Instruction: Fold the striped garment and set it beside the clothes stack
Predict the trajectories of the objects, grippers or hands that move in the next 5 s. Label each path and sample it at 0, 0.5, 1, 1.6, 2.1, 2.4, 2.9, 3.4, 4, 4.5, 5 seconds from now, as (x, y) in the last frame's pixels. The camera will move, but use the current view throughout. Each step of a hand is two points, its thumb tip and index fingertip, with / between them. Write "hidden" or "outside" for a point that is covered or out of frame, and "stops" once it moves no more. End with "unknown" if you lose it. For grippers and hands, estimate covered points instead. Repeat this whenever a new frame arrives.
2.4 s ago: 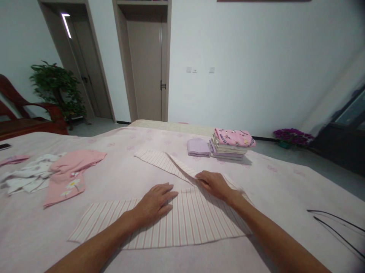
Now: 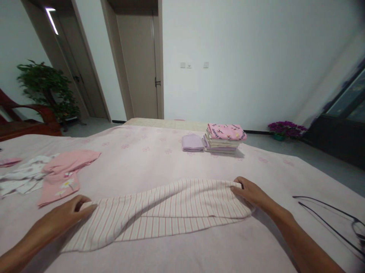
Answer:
pink and white striped pants: (171, 206) (175, 190) stops
right hand: (233, 188)/(234, 187) (234, 172)/(235, 168) (243, 176)/(244, 178) (239, 181)/(241, 173) (242, 180)/(242, 177) (240, 181)/(241, 177) (240, 182)/(241, 177) (229, 190)/(229, 191) (226, 203)/(225, 205) (229, 207)/(228, 209) (219, 207)/(212, 207)

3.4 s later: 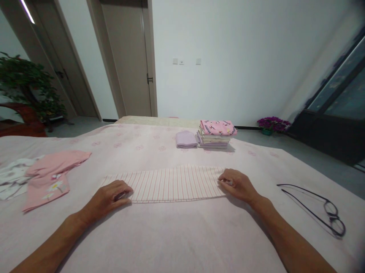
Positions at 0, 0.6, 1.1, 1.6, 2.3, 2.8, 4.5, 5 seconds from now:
left hand: (129, 200)/(131, 194) (131, 198)/(129, 201) (131, 198)/(127, 202) (131, 198)/(130, 202) (117, 181)/(119, 183) (102, 179)/(102, 180) (113, 183)/(113, 184) (113, 188)/(112, 189)
right hand: (221, 182)/(221, 183) (218, 194)/(217, 196) (221, 198)/(220, 200) (212, 198)/(205, 199) (218, 177)/(214, 175) stops

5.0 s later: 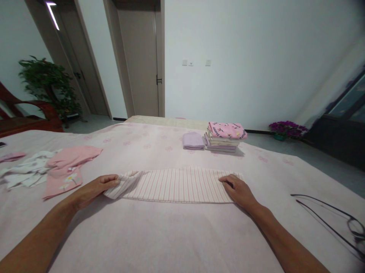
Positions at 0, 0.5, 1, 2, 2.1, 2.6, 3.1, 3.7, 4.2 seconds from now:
left hand: (122, 184)/(121, 185) (122, 175)/(115, 183) (121, 174)/(117, 179) (121, 173)/(119, 168) (122, 174)/(120, 167) (118, 174)/(115, 166) (118, 172)/(115, 165) (121, 171)/(119, 163) (129, 171)/(126, 162)

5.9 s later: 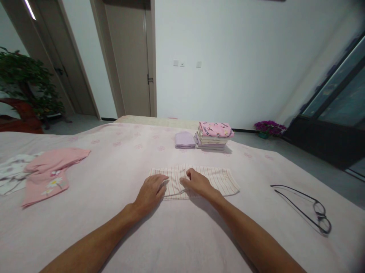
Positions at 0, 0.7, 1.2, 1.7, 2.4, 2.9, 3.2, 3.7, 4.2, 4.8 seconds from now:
pink and white striped pants: (191, 184) (190, 178) (199, 181) (201, 182) (202, 183) (201, 183) (201, 183) (176, 173) (174, 176) (175, 176)
left hand: (165, 186)/(169, 180) (165, 184)/(169, 172) (174, 200)/(180, 184) (174, 202)/(182, 194) (175, 200)/(182, 195) (172, 179)/(169, 167) (179, 175)/(176, 175) (150, 164)/(148, 167) (157, 178)/(161, 171) (157, 181)/(159, 173)
right hand: (183, 179)/(187, 178) (206, 163)/(206, 157) (222, 167)/(223, 162) (232, 173)/(232, 166) (233, 180)/(233, 172) (225, 175)/(231, 172) (226, 175)/(228, 177) (203, 168)/(203, 164) (195, 170)/(195, 170) (195, 170)/(199, 171)

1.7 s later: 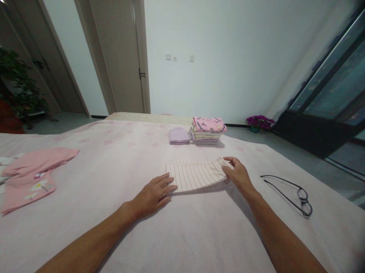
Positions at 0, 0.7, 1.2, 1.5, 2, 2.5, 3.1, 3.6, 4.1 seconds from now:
pink and white striped pants: (195, 176) (196, 177) (195, 177) (196, 177) (170, 168) (168, 172) (169, 172) (169, 171) (164, 172)
left hand: (169, 197)/(176, 189) (170, 195)/(176, 190) (166, 174)/(163, 163) (173, 170)/(171, 171) (144, 161)/(141, 164) (151, 175)/(155, 167) (152, 178)/(154, 169) stops
right hand: (225, 166)/(224, 159) (226, 173)/(226, 165) (219, 168)/(224, 165) (219, 168)/(221, 170) (197, 163)/(197, 158) (189, 165)/(189, 164) (189, 165)/(193, 165) (190, 163)/(191, 159) (175, 173)/(173, 162)

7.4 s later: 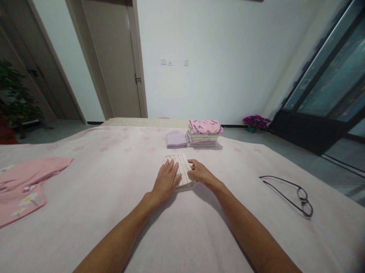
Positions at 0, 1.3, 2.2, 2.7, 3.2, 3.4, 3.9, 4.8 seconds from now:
pink and white striped pants: (180, 171) (177, 173) (175, 136) (177, 136) (176, 135) stops
left hand: (180, 175)/(179, 164) (158, 167)/(158, 159) (149, 167)/(150, 161) (150, 167)/(151, 160) (151, 166)/(152, 160) (151, 166)/(152, 160) (151, 166)/(154, 161) (152, 167)/(155, 163)
right hand: (190, 174)/(185, 163) (186, 171)/(187, 167) (178, 135)/(178, 133) (179, 130)/(182, 129) (180, 134)/(182, 133) (182, 134)/(183, 131) (176, 142)/(172, 137) (171, 140)/(171, 137)

